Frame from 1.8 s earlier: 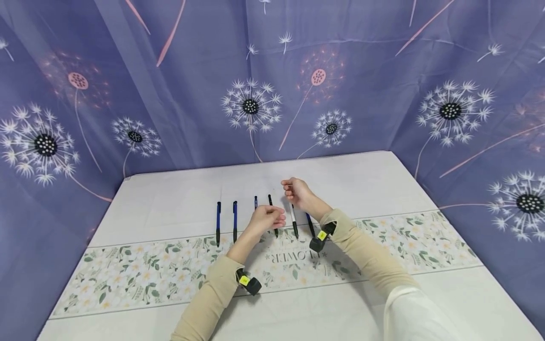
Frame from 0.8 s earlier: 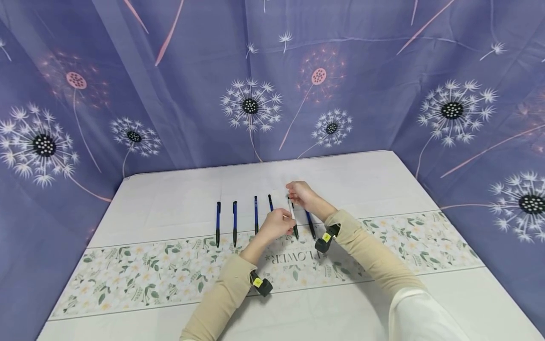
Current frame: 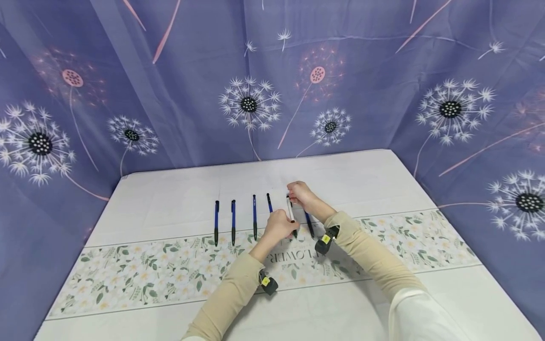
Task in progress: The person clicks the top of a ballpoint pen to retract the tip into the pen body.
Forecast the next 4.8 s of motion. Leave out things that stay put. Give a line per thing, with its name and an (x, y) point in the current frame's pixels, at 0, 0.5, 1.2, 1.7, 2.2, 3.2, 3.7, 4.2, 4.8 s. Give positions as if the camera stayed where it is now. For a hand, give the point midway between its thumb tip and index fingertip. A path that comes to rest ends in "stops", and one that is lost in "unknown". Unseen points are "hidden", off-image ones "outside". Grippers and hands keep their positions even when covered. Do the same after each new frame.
left hand: (297, 228) (298, 229) (295, 222) (300, 218) (301, 218) (303, 216) (303, 219) stops

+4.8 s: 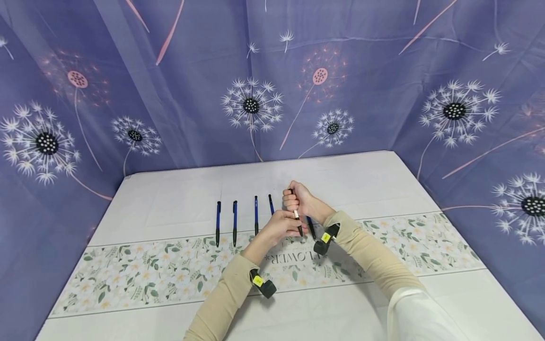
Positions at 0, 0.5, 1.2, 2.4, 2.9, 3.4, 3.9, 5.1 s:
left hand: (306, 222) (306, 223) (306, 221) (300, 215) (298, 214) (298, 216) (297, 219) (293, 219)

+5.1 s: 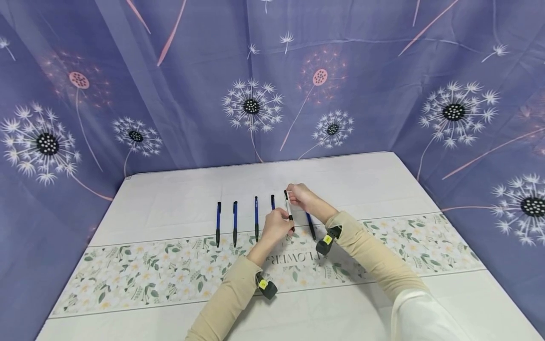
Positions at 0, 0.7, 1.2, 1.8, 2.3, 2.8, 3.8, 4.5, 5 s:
blue pen with black grip: (309, 220) (309, 220) (309, 220) (309, 220) (309, 218) (308, 218) (308, 211) stops
left hand: (294, 219) (301, 213) (309, 222) (312, 226) (316, 231) (315, 231) (315, 222) (319, 222) (318, 218)
right hand: (289, 191) (296, 184) (303, 188) (311, 190) (308, 196) (308, 196) (308, 194) (305, 188) (304, 187)

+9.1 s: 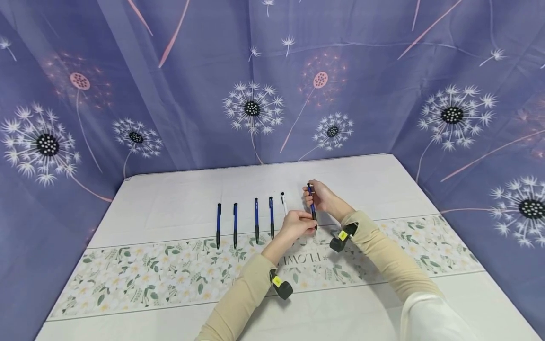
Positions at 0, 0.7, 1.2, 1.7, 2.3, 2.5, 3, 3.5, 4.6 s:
left hand: (319, 221) (316, 218) (314, 219) (311, 220) (310, 221) (310, 220) (309, 215) (308, 208) (282, 192)
right hand: (309, 186) (310, 188) (310, 190) (310, 190) (310, 191) (309, 190) (308, 186) (311, 181) (316, 170)

